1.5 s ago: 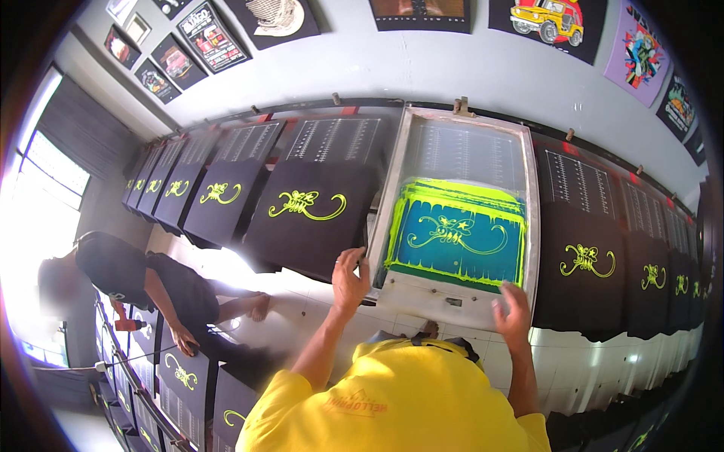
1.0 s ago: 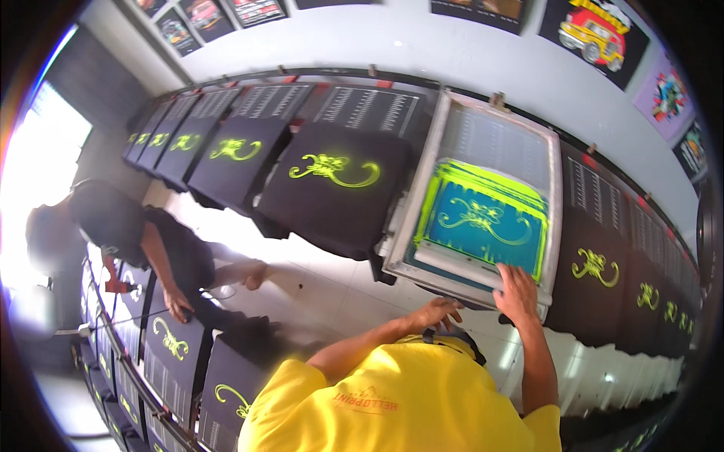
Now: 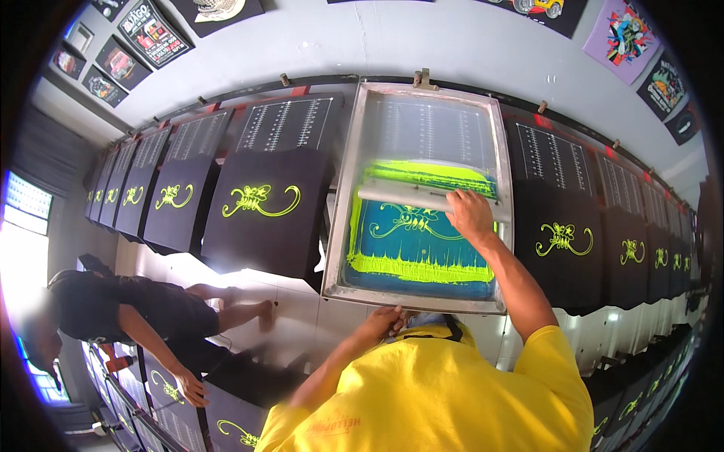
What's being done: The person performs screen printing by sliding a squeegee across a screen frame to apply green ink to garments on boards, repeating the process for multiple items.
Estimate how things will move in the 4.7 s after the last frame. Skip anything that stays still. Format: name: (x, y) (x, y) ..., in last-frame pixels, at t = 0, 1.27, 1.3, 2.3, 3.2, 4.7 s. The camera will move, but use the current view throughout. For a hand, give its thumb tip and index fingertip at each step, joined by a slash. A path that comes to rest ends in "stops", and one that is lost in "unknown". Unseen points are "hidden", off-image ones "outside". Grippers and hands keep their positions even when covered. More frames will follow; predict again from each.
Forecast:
metal-handled squeegee: (428, 200) (424, 260) (424, 262) (425, 236) (411, 287) (409, 287)
left hand: (401, 305)/(404, 319) (367, 265)/(371, 256) (367, 265)/(371, 257) (365, 229)/(372, 221) (355, 279)/(364, 266) (356, 295)/(367, 274)
right hand: (449, 212)/(452, 198) (477, 278)/(477, 263) (481, 280)/(481, 266) (485, 250)/(484, 240) (479, 295)/(478, 285) (459, 316)/(472, 291)

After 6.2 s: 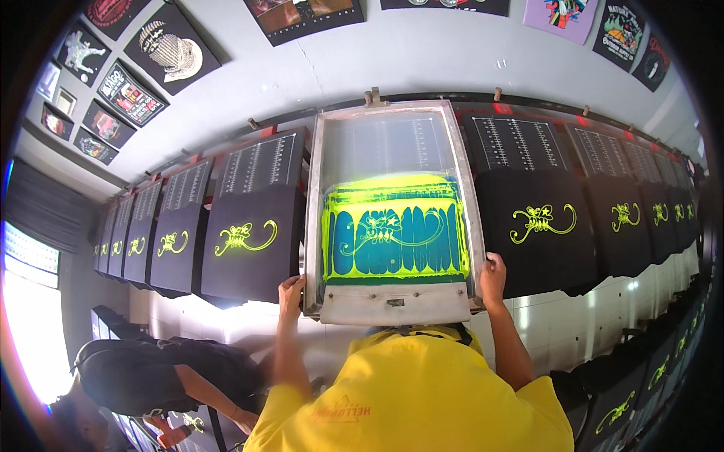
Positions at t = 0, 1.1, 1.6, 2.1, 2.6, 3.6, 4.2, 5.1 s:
metal screen printing frame: (390, 206) (512, 202) (530, 202) (528, 200) (526, 199) (538, 202) stops
metal-handled squeegee: (394, 304) (394, 304) (394, 304) (394, 304) (394, 304) (394, 304) (520, 266) (511, 209)
left hand: (302, 276)/(307, 277) (429, 278)/(426, 278) (459, 271)/(453, 270) (457, 269)/(452, 269) (455, 270)/(449, 270) (470, 267)/(465, 264) (540, 307)/(538, 307) (535, 300)/(537, 310)
right hand: (485, 262)/(485, 256) (583, 248)/(582, 243) (592, 249)/(590, 243) (590, 247)/(588, 241) (589, 249)/(587, 243) (589, 250)/(591, 238) (564, 280)/(561, 265) (547, 220)/(547, 204)

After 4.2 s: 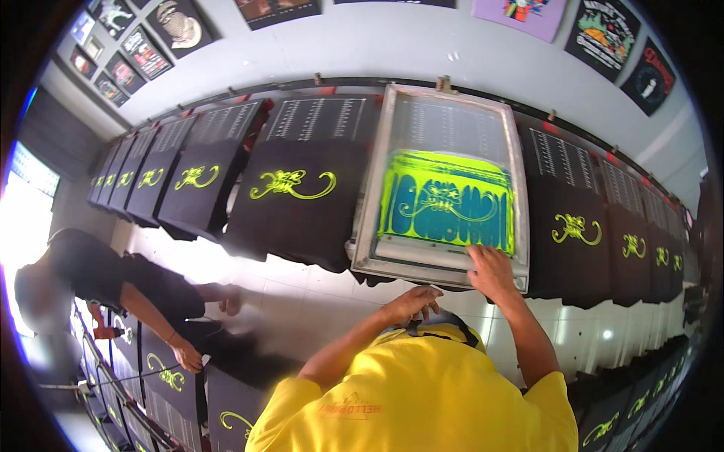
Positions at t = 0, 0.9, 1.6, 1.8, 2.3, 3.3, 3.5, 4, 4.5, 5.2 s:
metal screen printing frame: (445, 181) (447, 181) (448, 188) (453, 192) (444, 194) (439, 195) (436, 196) stops
metal-handled squeegee: (439, 257) (450, 195) (435, 222) (434, 253) (431, 239) (426, 248) (423, 247) (440, 241) (436, 248) (433, 257)
left hand: (435, 297)/(439, 299) (434, 290)/(436, 301) (419, 287)/(417, 296) (418, 284)/(419, 291) (417, 282)/(419, 293) (410, 283)/(411, 291) (415, 280)/(414, 292) (425, 284)/(426, 292) (427, 289)/(427, 293) (423, 290)/(426, 297)
right hand: (474, 277)/(471, 258) (471, 209)/(471, 192) (460, 232)/(462, 221) (454, 254)/(457, 247) (454, 249)/(458, 245) (447, 256)/(449, 246) (447, 257)/(448, 243) (463, 251)/(464, 241) (458, 263)/(459, 249) (457, 266)/(457, 254)

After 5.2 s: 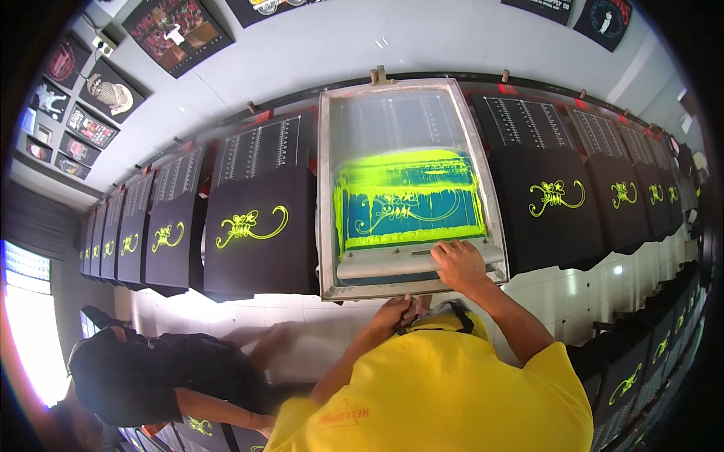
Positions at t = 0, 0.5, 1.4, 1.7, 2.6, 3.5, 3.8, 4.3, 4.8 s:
metal-handled squeegee: (416, 261) (410, 256) (405, 271) (400, 272) (409, 281) (409, 281) (410, 280) (409, 256) (404, 215)
left hand: (412, 300)/(417, 306) (352, 276)/(357, 255) (341, 283)/(347, 264) (343, 298)/(349, 276) (314, 267)/(313, 262) (327, 274)/(320, 262) (355, 305)/(363, 282) (346, 273)/(350, 263) (343, 222)/(348, 216)
right hand: (442, 268)/(439, 256) (442, 263)/(435, 247) (463, 270)/(465, 263) (452, 292)/(460, 271) (496, 242)/(497, 234) (492, 250)/(496, 235) (476, 294)/(466, 265) (473, 263)/(474, 249) (468, 215)/(466, 211)

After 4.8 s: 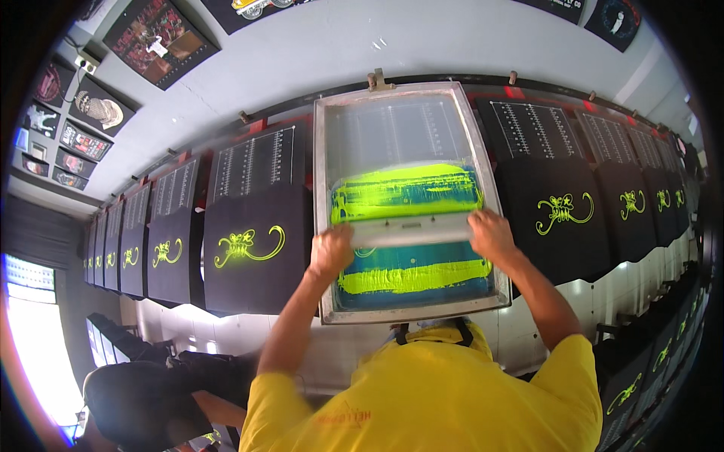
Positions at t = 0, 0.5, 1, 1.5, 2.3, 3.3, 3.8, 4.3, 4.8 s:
metal screen printing frame: (404, 197) (404, 197) (404, 197) (404, 197) (404, 197) (395, 195) (398, 197) (400, 200) (463, 189)
metal-handled squeegee: (408, 231) (411, 230) (414, 250) (411, 203) (410, 295) (415, 301) stops
left hand: (344, 240)/(349, 234) (344, 241)/(348, 235) (348, 261)/(355, 249) (343, 216)/(346, 211) (349, 320)/(351, 296) (304, 284)/(300, 288) (311, 276)/(305, 292) (306, 272)/(310, 290) (371, 277)/(376, 283)
right hand: (477, 231)/(476, 227) (480, 233)/(479, 224) (483, 249)/(480, 243) (478, 204)/(477, 195) (456, 313)/(467, 285) (493, 256)/(494, 251) (499, 254)/(498, 252) (499, 250)/(500, 246) (560, 242)/(558, 238)

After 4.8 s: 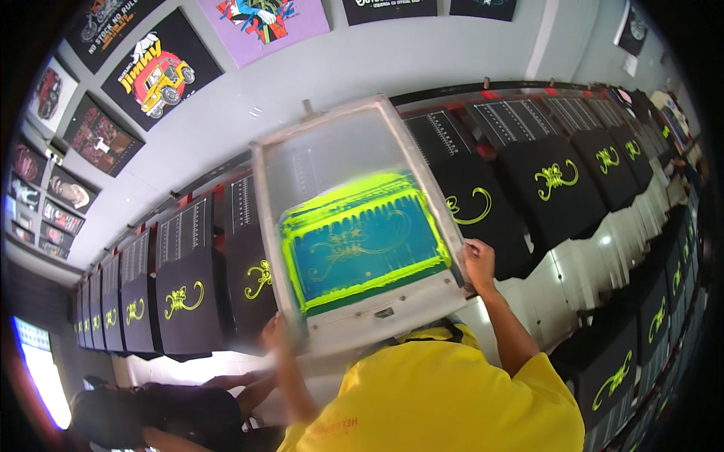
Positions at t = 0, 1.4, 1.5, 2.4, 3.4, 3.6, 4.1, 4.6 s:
metal screen printing frame: (355, 220) (425, 196) stops
metal-handled squeegee: (382, 314) (382, 314) (382, 314) (382, 314) (457, 252) (443, 217) (434, 207) (433, 217)
left hand: (278, 315)/(286, 320) (365, 285)/(365, 295) (365, 286)/(364, 295) (369, 283)/(365, 287) (464, 286)/(476, 295) (464, 289)/(472, 300) stops
right hand: (465, 247)/(463, 243) (526, 224)/(523, 220) (526, 224)/(522, 220) (520, 223)/(520, 214) (486, 253)/(480, 241) (471, 222)/(467, 210) (460, 208)/(455, 194) (470, 212)/(461, 203)

